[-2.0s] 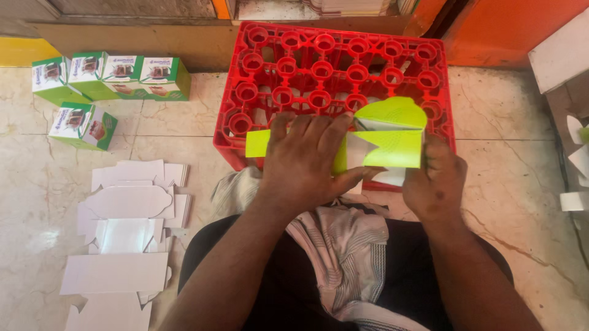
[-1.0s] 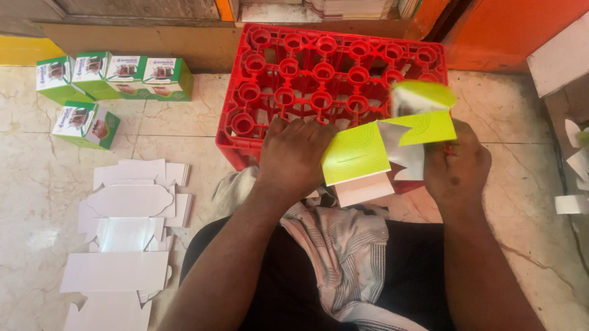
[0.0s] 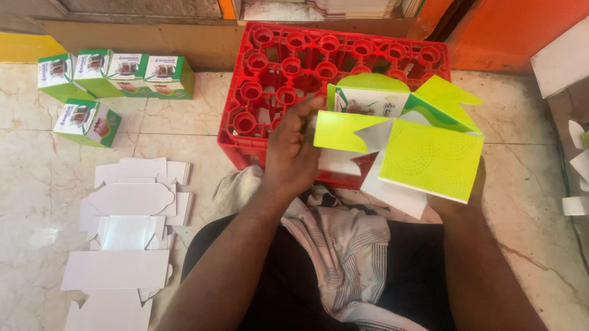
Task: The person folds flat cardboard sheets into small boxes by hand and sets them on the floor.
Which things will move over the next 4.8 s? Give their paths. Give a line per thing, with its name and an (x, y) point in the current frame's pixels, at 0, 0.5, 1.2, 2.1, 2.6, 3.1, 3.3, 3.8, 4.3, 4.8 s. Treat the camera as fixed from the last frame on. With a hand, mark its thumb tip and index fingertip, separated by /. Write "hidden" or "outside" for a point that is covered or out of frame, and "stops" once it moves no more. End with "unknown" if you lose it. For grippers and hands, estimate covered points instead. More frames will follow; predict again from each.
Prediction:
green and white folding cardboard box: (400, 145) (390, 155) (363, 144) (357, 130) (342, 129) (347, 130) (347, 126) (353, 139) (355, 134) (354, 145)
left hand: (319, 125)/(318, 100) (344, 153)/(354, 136) (345, 160)/(351, 136) (305, 112)/(286, 88) (356, 144)/(331, 107) (377, 166)/(377, 143) (378, 171)/(379, 151) (379, 185)/(378, 164) (371, 180)/(378, 153) (351, 147)/(337, 114)
right hand: (414, 150)/(422, 135) (403, 169)/(398, 146) (389, 166)/(386, 139) (409, 157)/(398, 148) (422, 143)/(409, 134) (415, 155)/(414, 151) (412, 165)/(412, 157) (389, 173)/(396, 171) (392, 170)/(397, 163) (360, 184)/(366, 177)

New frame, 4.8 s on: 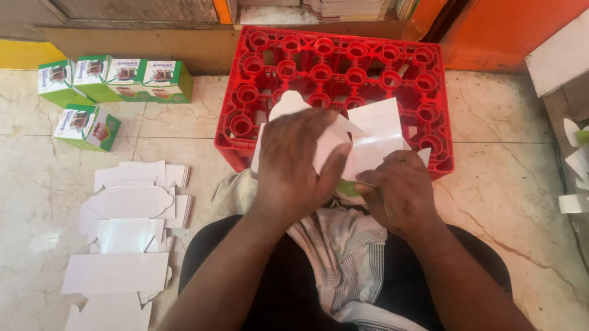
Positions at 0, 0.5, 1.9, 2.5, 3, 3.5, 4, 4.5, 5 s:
green and white folding cardboard box: (348, 145) (345, 166) (366, 167) (369, 161) (393, 153) (405, 162) (412, 166) (411, 159) (409, 141)
left hand: (345, 148)/(330, 115) (321, 135)/(313, 134) (358, 169)/(357, 168) (334, 133)/(322, 134) (346, 154)/(354, 144) (368, 185)/(378, 174) (376, 199)/(372, 203) (378, 190)/(383, 168) (378, 172)/(386, 166)
right hand: (355, 185)/(361, 177) (354, 210)/(353, 193) (430, 150)/(388, 146) (406, 159)/(390, 147) (392, 160)/(390, 141) (397, 172)/(399, 152) (409, 181)/(418, 160) (419, 177)/(421, 157) (426, 156)/(423, 132)

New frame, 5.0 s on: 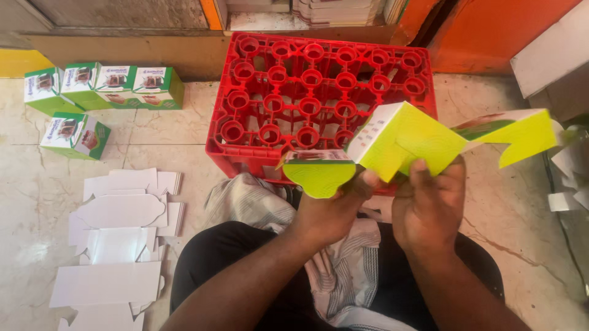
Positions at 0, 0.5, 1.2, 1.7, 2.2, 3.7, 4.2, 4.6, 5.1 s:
green and white folding cardboard box: (405, 145) (383, 150) (365, 121) (428, 110) (420, 111) (413, 142) (401, 134) (387, 128) (381, 117)
left hand: (374, 176)/(383, 170) (365, 163)/(372, 153) (365, 177)/(364, 157) (367, 194)/(361, 159) (336, 169)/(344, 164) (355, 183)/(354, 176) (357, 172)/(351, 168) (356, 175)/(349, 161) (350, 169)/(350, 145)
right hand: (422, 160)/(419, 136) (384, 173)/(385, 142) (371, 183)/(394, 142) (451, 143)/(434, 134) (451, 137)/(416, 122) (385, 169)/(385, 161) (381, 169)/(380, 156) (373, 171)/(369, 166) (356, 175)/(376, 149)

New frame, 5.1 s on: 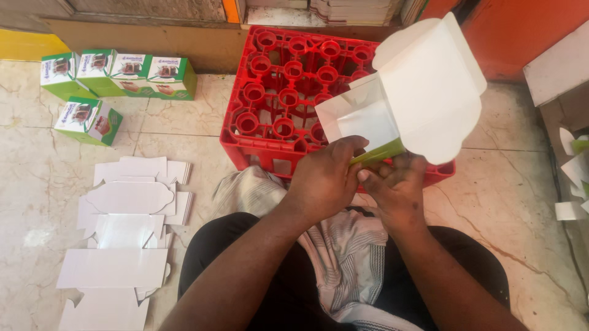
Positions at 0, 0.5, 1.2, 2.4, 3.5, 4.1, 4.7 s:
green and white folding cardboard box: (391, 115) (399, 112) (395, 151) (352, 115) (365, 120) (375, 123) (370, 121)
left hand: (358, 165)/(360, 141) (367, 191)/(386, 140) (355, 171)/(340, 121) (330, 143)/(336, 129) (355, 155)/(344, 126) (356, 159)/(340, 122) (359, 157)/(351, 132)
right hand: (364, 172)/(385, 147) (385, 160)/(405, 135) (447, 155)/(394, 143) (381, 169)/(381, 160) (384, 158)/(397, 158) (382, 157)/(392, 155) (378, 164)/(388, 160)

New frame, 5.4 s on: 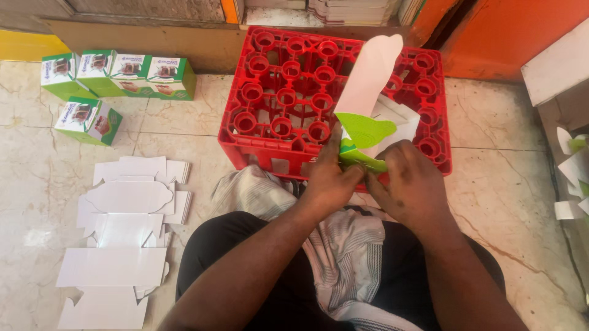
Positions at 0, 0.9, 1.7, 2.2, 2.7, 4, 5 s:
green and white folding cardboard box: (375, 124) (363, 117) (376, 116) (376, 112) (375, 117) (380, 136) (358, 154)
left hand: (359, 165)/(336, 121) (318, 123)/(319, 116) (368, 153)/(348, 111) (357, 154)/(360, 114) (368, 163)/(363, 118) (358, 149)/(363, 123) (349, 154)/(341, 115)
right hand: (369, 175)/(384, 157) (388, 143)/(411, 116) (383, 156)/(413, 117) (384, 158)/(410, 126) (379, 154)/(413, 123) (379, 159)/(403, 121) (373, 170)/(386, 151)

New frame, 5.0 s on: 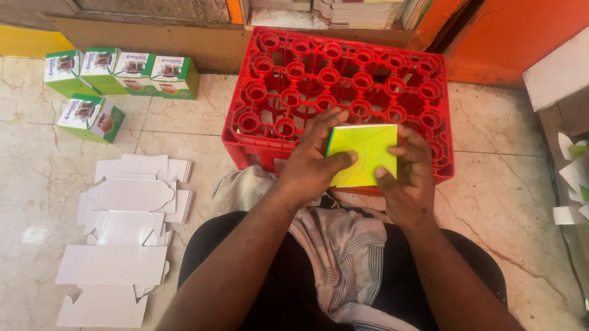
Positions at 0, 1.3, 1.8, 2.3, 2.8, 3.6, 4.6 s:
green and white folding cardboard box: (363, 154) (372, 135) (371, 133) (373, 134) (372, 134) (321, 117) (143, 57)
left hand: (354, 154)/(347, 116) (367, 157)/(368, 130) (353, 149)/(357, 126) (354, 152)/(347, 140) (348, 141)/(349, 127) (317, 137)/(297, 97) (173, 82)/(121, 53)
right hand: (377, 171)/(391, 152) (390, 159)/(389, 133) (388, 159)/(386, 137) (389, 160)/(387, 144) (380, 163)/(385, 143) (392, 200)/(409, 165) (454, 222)/(478, 213)

